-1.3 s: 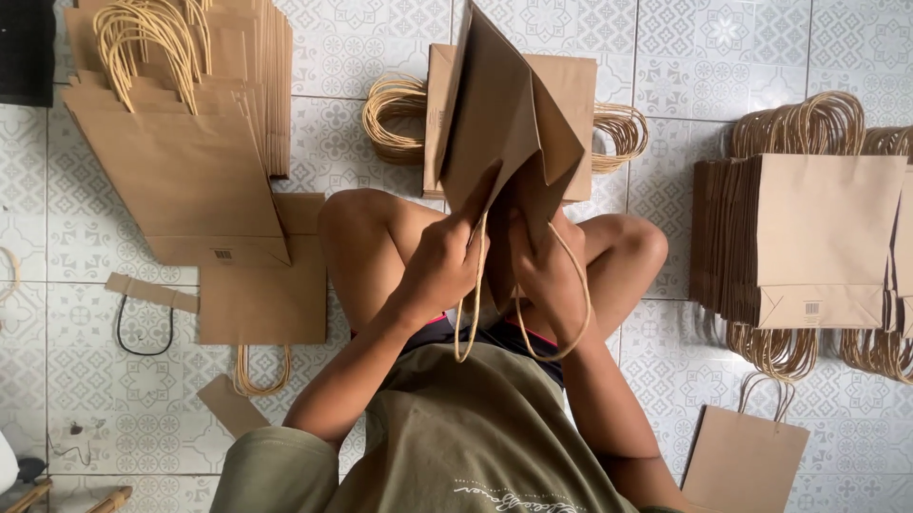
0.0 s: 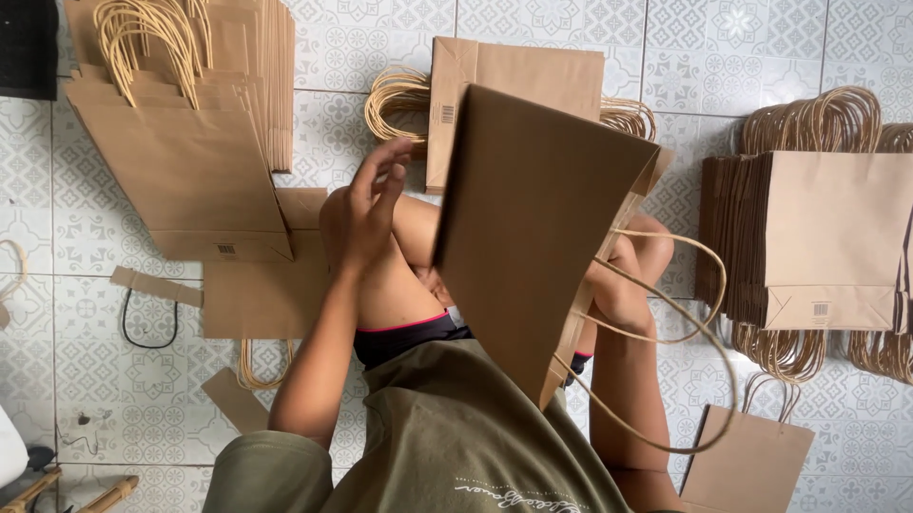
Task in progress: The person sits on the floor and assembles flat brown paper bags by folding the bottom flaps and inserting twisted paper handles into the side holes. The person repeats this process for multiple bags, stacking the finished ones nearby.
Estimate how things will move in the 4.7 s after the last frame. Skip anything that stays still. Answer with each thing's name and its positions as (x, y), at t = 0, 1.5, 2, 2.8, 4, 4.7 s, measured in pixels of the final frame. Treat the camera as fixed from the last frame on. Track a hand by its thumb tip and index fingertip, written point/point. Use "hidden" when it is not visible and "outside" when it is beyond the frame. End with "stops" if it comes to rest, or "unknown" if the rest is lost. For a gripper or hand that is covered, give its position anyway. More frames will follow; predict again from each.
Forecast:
brown paper bag with twisted handles: (539, 235) (493, 111) (507, 109) (512, 117) (525, 126) (525, 126)
left hand: (403, 165)/(409, 141) (431, 95)/(415, 85) (451, 88)/(420, 61) (456, 96)/(423, 62) (476, 128)/(455, 93) (470, 128)/(451, 94)
right hand: (570, 251)/(598, 272) (651, 77)/(647, 91) (599, 87)/(612, 91) (578, 82)/(589, 112) (466, 78)/(487, 35) (465, 129)/(478, 94)

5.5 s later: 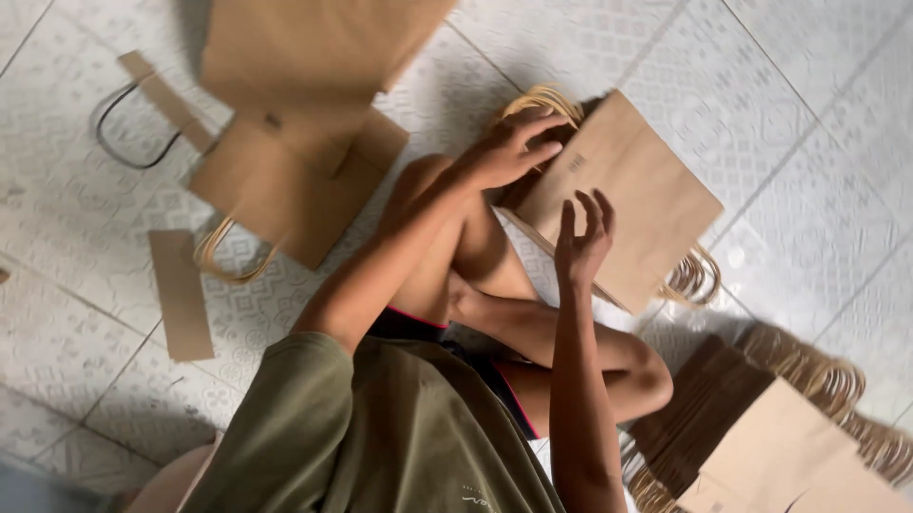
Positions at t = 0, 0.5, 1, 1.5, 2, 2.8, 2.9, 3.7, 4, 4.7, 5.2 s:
brown paper bag with twisted handles: (317, 36) (317, 36) (304, 89) (322, 114) (538, 304) (657, 465) (657, 494) outside outside (681, 476) outside
left hand: (552, 150)/(565, 125) (214, 127)/(200, 102) (244, 131)/(208, 106) (235, 193)/(228, 157) (434, 341)/(427, 342) (590, 487)/(600, 469) (628, 511)/(613, 510) (618, 493)/outside (650, 501)/outside (630, 467)/(593, 487) (645, 502)/(581, 509)
right hand: (567, 203)/(578, 192) (348, 143)/(365, 140) (336, 165)/(363, 153) (364, 179)/(393, 154) (646, 384)/(608, 345) (620, 479)/(610, 463) (613, 480)/(596, 470) outside (639, 508)/(597, 512) outside (652, 504)/(601, 495)

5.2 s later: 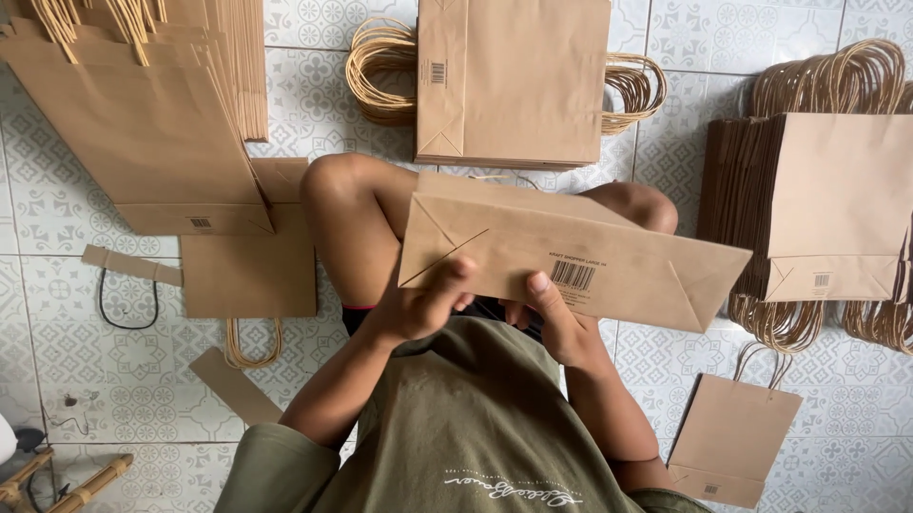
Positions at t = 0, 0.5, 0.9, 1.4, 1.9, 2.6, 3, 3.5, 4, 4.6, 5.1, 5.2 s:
brown paper bag with twisted handles: (564, 245) (531, 225) (523, 212) (513, 213) (516, 213) (543, 196) (508, 183) (518, 231) (542, 201) (494, 261) (502, 242) (477, 206)
left hand: (469, 261)/(454, 312) (401, 236)/(419, 243) (397, 231)/(426, 278) (410, 228)/(372, 148) (430, 230)/(418, 229) (412, 297)/(406, 240) (416, 250)/(359, 138) (408, 236)/(413, 211) (359, 243)/(402, 212) (359, 249)/(366, 242) (335, 231)/(358, 227) (343, 209)/(335, 210)
right hand: (541, 275)/(505, 300) (621, 259)/(590, 269) (638, 252)/(694, 218) (634, 250)/(643, 236) (622, 253)/(643, 246) (626, 265)/(714, 184) (594, 257)/(702, 166) (605, 252)/(636, 210) (673, 224)/(710, 200) (631, 225)/(647, 214) (616, 181)/(630, 171) (583, 206)/(602, 205)

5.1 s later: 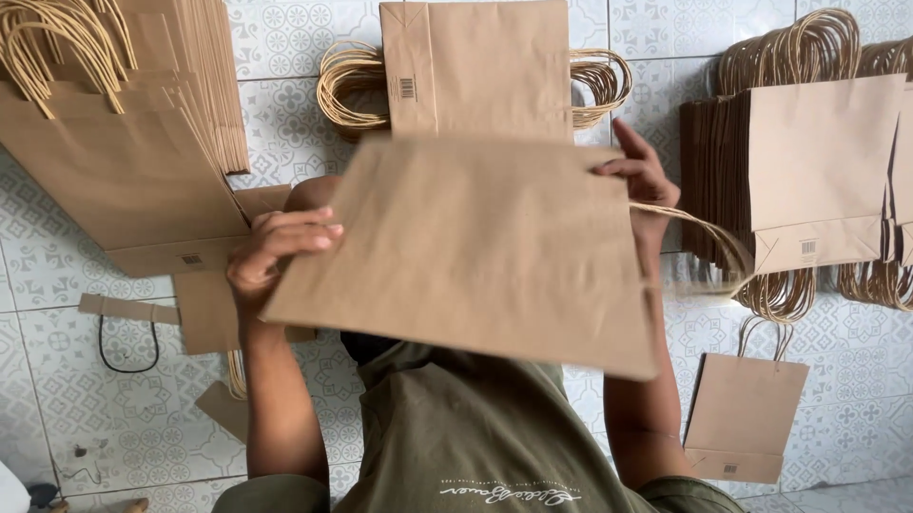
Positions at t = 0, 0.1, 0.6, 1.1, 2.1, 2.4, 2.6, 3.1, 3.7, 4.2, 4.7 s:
brown paper bag with twisted handles: (478, 254) (452, 220) (389, 215) (399, 208) (413, 188) (429, 154) (443, 122) (471, 72) (476, 70) (475, 76) (476, 82)
left hand: (311, 259)/(336, 252) (320, 235)/(313, 237) (313, 221)/(267, 181) (327, 227)/(295, 184) (330, 192)/(304, 167) (363, 147)/(340, 125) (380, 108)/(348, 81) (405, 66)/(371, 35) (419, 62)/(380, 34) (418, 81)/(384, 43) (418, 84)/(390, 48)
right hand: (585, 183)/(599, 172) (558, 210)/(576, 207) (638, 198)/(611, 213) (625, 181)/(607, 197) (649, 144)/(636, 178) (606, 120)/(609, 120) (617, 94)/(622, 84) (599, 47)/(629, 28) (553, 50)/(569, 38) (545, 53)/(565, 37) (539, 63)/(558, 49)

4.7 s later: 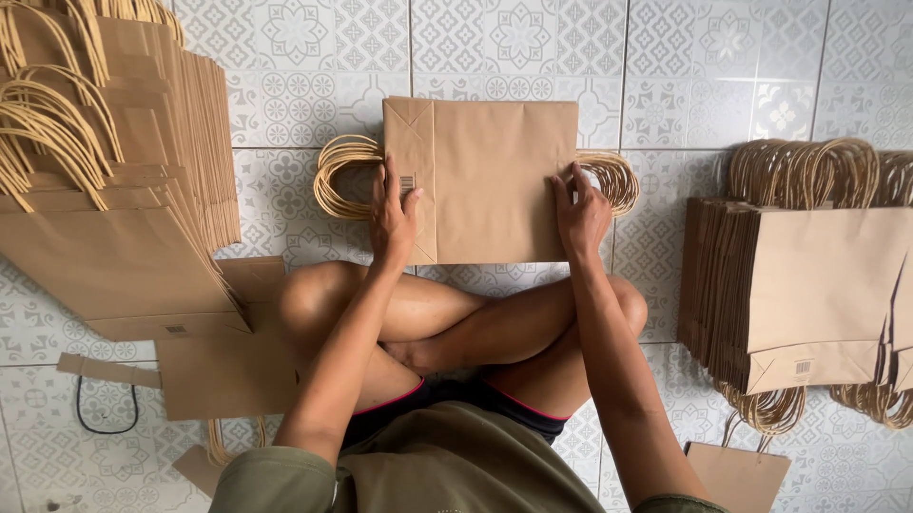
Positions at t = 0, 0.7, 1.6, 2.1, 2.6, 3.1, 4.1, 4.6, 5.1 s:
brown paper bag with twisted handles: (108, 271) (108, 271) (108, 271) (108, 271) (108, 271) (108, 271) (146, 291) (133, 460) outside
left hand: (420, 191)/(391, 155) (441, 201)/(429, 174) (443, 201)/(428, 172) (442, 204)/(427, 172) (321, 329)/(330, 311) (157, 401)/(160, 387) (137, 372)/(117, 366) outside outside
right hand: (551, 178)/(572, 163) (424, 173)/(430, 131) (438, 221)/(448, 177) (530, 224)/(543, 187) (452, 308)/(449, 296) (243, 404)/(250, 389) (234, 360)/(253, 316) (264, 445)/(262, 422) outside

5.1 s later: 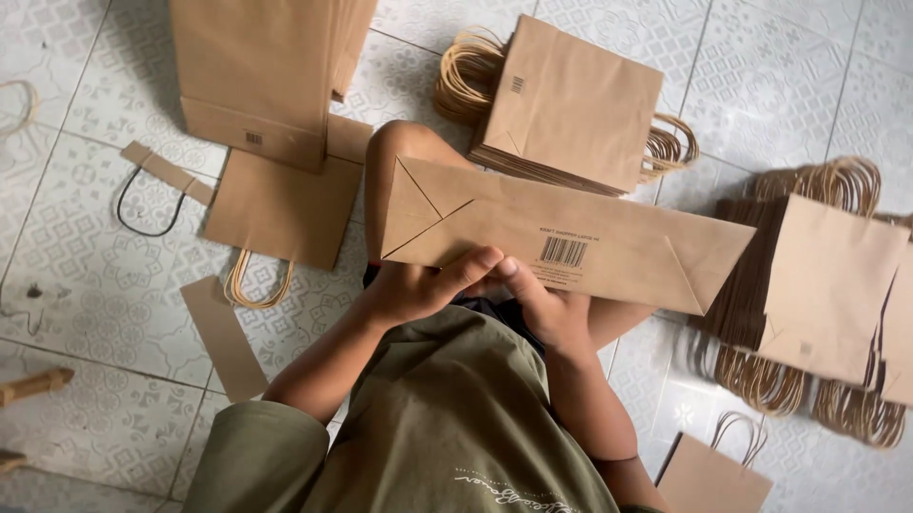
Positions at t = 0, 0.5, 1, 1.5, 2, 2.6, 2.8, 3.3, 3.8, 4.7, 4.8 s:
brown paper bag with twisted handles: (549, 235) (578, 289) (553, 288) (550, 277) (585, 229) (635, 196) (599, 198) (568, 193) (612, 163) (583, 197) (584, 192)
left hand: (495, 263)/(474, 285) (474, 288)/(471, 347) (538, 342)/(519, 366) (542, 313)/(527, 351) (568, 271)/(548, 302) (486, 198)/(481, 232) (516, 240)/(512, 240) (486, 216)/(492, 185) (457, 233)/(490, 205) (492, 207)/(499, 193) (509, 187)/(516, 171)
right hand: (482, 272)/(498, 255) (631, 312)/(589, 328) (578, 349)/(580, 314) (652, 292)/(600, 310) (608, 258)/(562, 277) (666, 236)/(609, 269) (623, 240)/(581, 265) (668, 252)/(670, 221) (651, 263)/(681, 211) (656, 230)/(669, 216) (654, 231)/(670, 222)

